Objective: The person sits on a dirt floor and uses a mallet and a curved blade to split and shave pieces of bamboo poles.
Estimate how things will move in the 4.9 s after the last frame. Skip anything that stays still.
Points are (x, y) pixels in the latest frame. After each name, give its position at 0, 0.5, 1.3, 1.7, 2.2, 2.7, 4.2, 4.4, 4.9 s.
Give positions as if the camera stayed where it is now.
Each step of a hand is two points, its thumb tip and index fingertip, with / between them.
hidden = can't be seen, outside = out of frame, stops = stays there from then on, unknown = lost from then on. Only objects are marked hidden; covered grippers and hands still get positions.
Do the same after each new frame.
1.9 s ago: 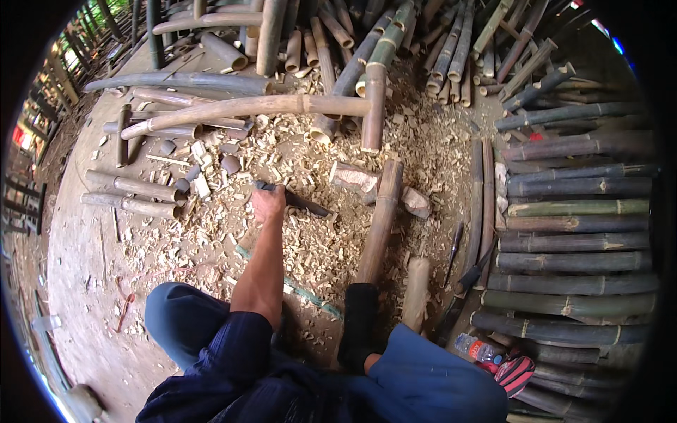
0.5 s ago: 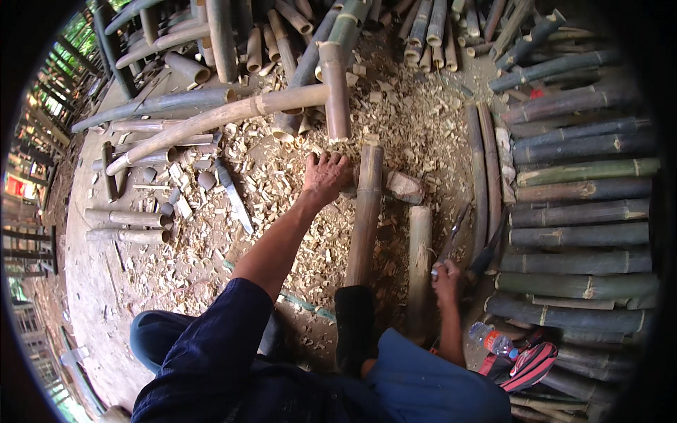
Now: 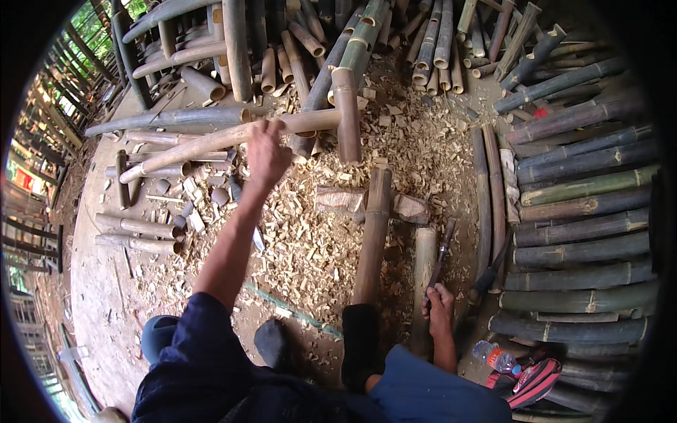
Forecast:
thick pale bamboo mallet: (423, 283) (423, 283) (433, 290) (472, 256) (452, 270) (435, 273) stops
curved chisel with round handle: (441, 257) (398, 231) (406, 141) (410, 177) (341, 206) (344, 234) (394, 126) (392, 130) (412, 155)
curved bamboo frame with crosspieces: (238, 135) (247, 125) stops
left hand: (280, 148)/(282, 126) (339, 174)/(371, 176) (449, 139)/(437, 145) (453, 178)/(437, 188) (355, 192)/(353, 193) (359, 222)/(360, 216) (437, 116)/(419, 124) (429, 110)/(417, 128) (451, 149)/(438, 150)
right hand: (429, 288)/(429, 296) (391, 285)/(392, 289) (425, 312)/(436, 296) (458, 281)/(460, 264) (440, 293)/(451, 273) (424, 300)/(433, 278) stops

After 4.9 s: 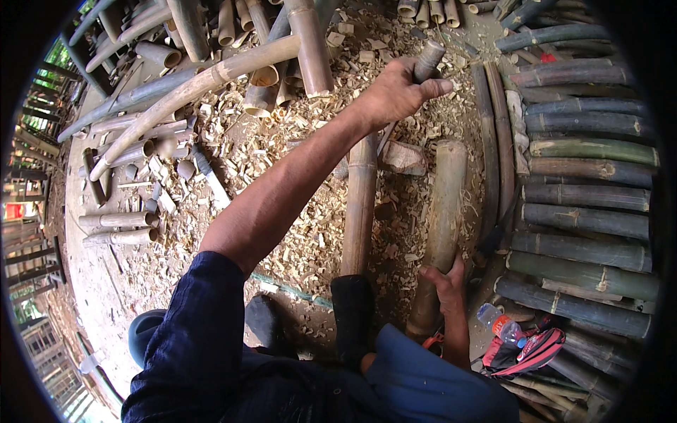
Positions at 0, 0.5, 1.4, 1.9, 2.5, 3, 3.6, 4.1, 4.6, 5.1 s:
thick pale bamboo mallet: (442, 238) (442, 237) (442, 234) (520, 181) (609, 87) (597, 127) (424, 250) stops
curved chisel with round handle: (406, 95) (402, 106) (407, 124) (390, 116) (398, 107) (443, 212) (178, 148) (226, 142) (331, 206) (336, 202)
left hand: (458, 89)/(440, 90) (449, 93)/(431, 102) (461, 120)/(438, 131) (438, 107)/(427, 120) (443, 94)/(431, 106) (460, 217)/(468, 215) (215, 159)/(211, 133) (282, 101)/(276, 98) (370, 217)/(345, 212) (358, 210)/(340, 203)
right hand: (426, 269)/(439, 244) (426, 268)/(437, 244) (427, 266)/(438, 239) (507, 239)/(525, 195) (594, 89)/(594, 51) (578, 146)/(591, 112) (409, 293)/(439, 273) (412, 288)/(437, 268) (415, 292)/(438, 278) (410, 293)/(439, 275)

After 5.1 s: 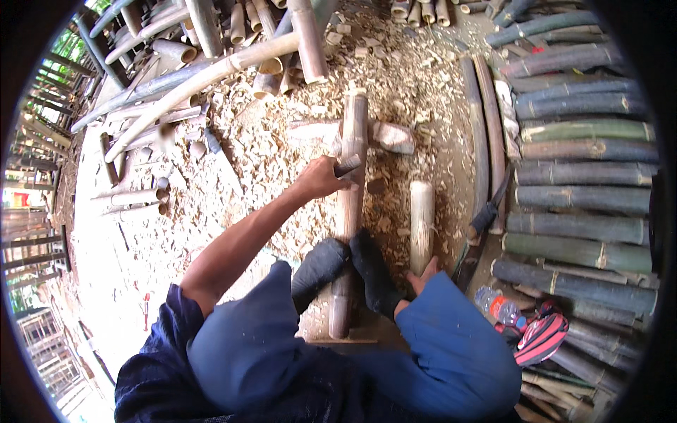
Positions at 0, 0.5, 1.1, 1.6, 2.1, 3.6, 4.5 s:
thick pale bamboo mallet: (422, 233) (484, 183) (488, 115) (487, 123) (535, 70) (558, 79) (515, 123)
curved chisel with round handle: (330, 177) (392, 87) (397, 97) (399, 98) (382, 90) (392, 96) (426, 120)
left hand: (350, 184)/(334, 178) (441, 86)/(422, 99) (434, 101)/(421, 109) (439, 98)/(420, 110) (419, 87)/(416, 95) (425, 94)/(426, 100) (453, 127)/(438, 130)
right hand: (405, 274)/(435, 257) (474, 218)/(485, 190) (478, 150)/(474, 129) (476, 159)/(473, 139) (509, 93)/(527, 60) (533, 86)/(547, 63) (502, 147)/(511, 116)

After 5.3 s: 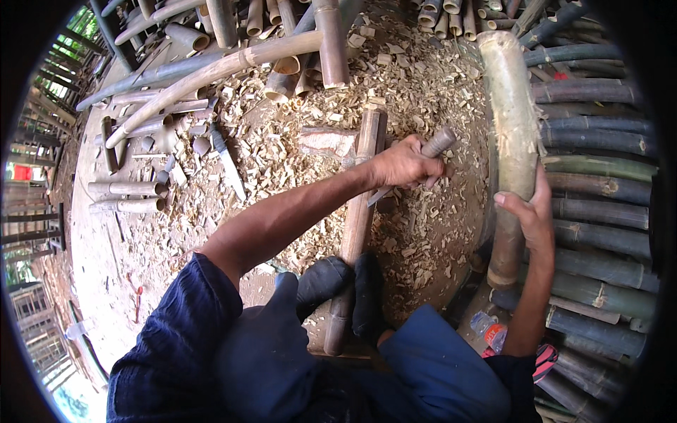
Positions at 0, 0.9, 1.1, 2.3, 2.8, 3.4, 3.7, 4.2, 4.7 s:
thick pale bamboo mallet: (515, 159) (553, 159) (543, 159) (537, 180) (478, 167) (551, 188) (529, 192) (522, 197) (459, 198)
curved chisel with round handle: (411, 166) (416, 103) (423, 108) (413, 164) (406, 173) (438, 222) (405, 220) (401, 224) (391, 227)
left hand: (450, 176)/(432, 183) (442, 97)/(430, 95) (435, 107)/(425, 103) (453, 170)/(436, 177) (442, 182)/(429, 186) (472, 232)/(455, 236) (442, 226)/(424, 237) (438, 229)/(418, 240) (426, 235)/(406, 241)
right hand: (507, 195)/(521, 150) (532, 194)/(549, 151) (525, 191)/(537, 155) (515, 225)/(535, 180) (482, 214)/(504, 159) (533, 217)/(548, 182) (512, 226)/(528, 184) (503, 230)/(521, 184) (483, 246)/(495, 197)

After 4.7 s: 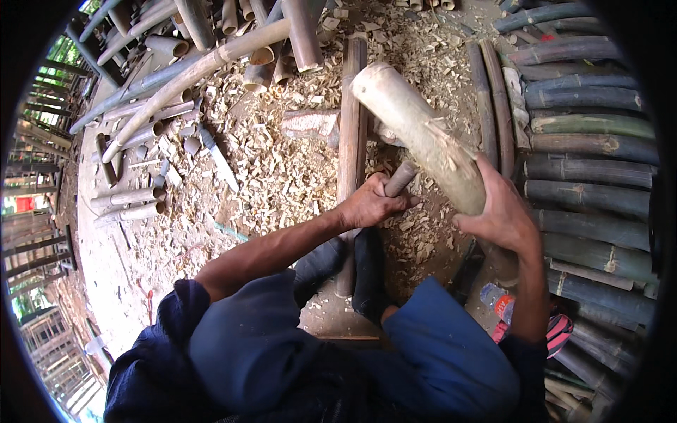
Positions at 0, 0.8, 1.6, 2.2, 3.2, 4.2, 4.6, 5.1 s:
thick pale bamboo mallet: (446, 164) (596, 155) (490, 170) (524, 157) (515, 85) (422, 92) (443, 118) (433, 133)
curved chisel with round handle: (381, 201) (386, 200) (383, 212) (399, 177) (318, 134) (297, 152) (303, 182) (291, 195)
left hand: (418, 206)/(399, 214) (411, 210)/(402, 209) (408, 233)/(395, 237) (421, 189)/(423, 184) (330, 102)/(337, 116) (292, 122)/(301, 139) (327, 169)/(335, 178) (286, 160)/(295, 177)
right hand: (478, 212)/(486, 159) (549, 199)/(563, 153) (503, 230)/(516, 169) (507, 208)/(525, 156) (496, 151)/(522, 79) (440, 148)/(458, 74) (450, 178)/(476, 111) (440, 193)/(465, 124)

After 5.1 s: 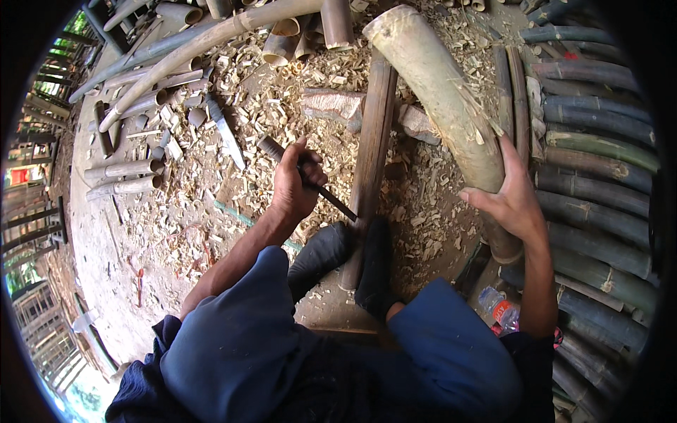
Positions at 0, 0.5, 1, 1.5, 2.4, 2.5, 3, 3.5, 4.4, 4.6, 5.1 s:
thick pale bamboo mallet: (465, 132) (474, 115) (423, 63) (427, 110) (446, 121) (442, 121) (394, 185) (407, 158) (445, 198) (437, 190) (443, 189)
curved chisel with round handle: (305, 178) (331, 177) (351, 183) (334, 183) (310, 216) (313, 218) (332, 229) (339, 227) (329, 205) (303, 173) (272, 177)
brown bamboo pole section: (369, 164) (369, 164) (369, 164) (369, 164) (369, 164) (369, 164) (369, 164) (369, 164) (369, 164) (369, 164) (371, 194)
left hand: (302, 140)/(310, 159) (349, 145)/(354, 174) (378, 158)/(375, 177) (348, 156)/(343, 172) (313, 186)/(319, 205) (315, 188)/(321, 206) (356, 211)/(349, 228) (363, 209)/(358, 230) (341, 177)/(340, 196) (324, 155)/(325, 166) (284, 152)/(283, 155)
right hand: (467, 194)/(496, 128) (482, 187)/(509, 111) (488, 139)/(494, 68) (472, 171)/(473, 115) (470, 198)/(500, 127) (469, 200)/(498, 128) (445, 213)/(422, 150) (459, 203)/(453, 134) (429, 232)/(457, 213) (412, 214)/(441, 189) (356, 203)/(381, 179)

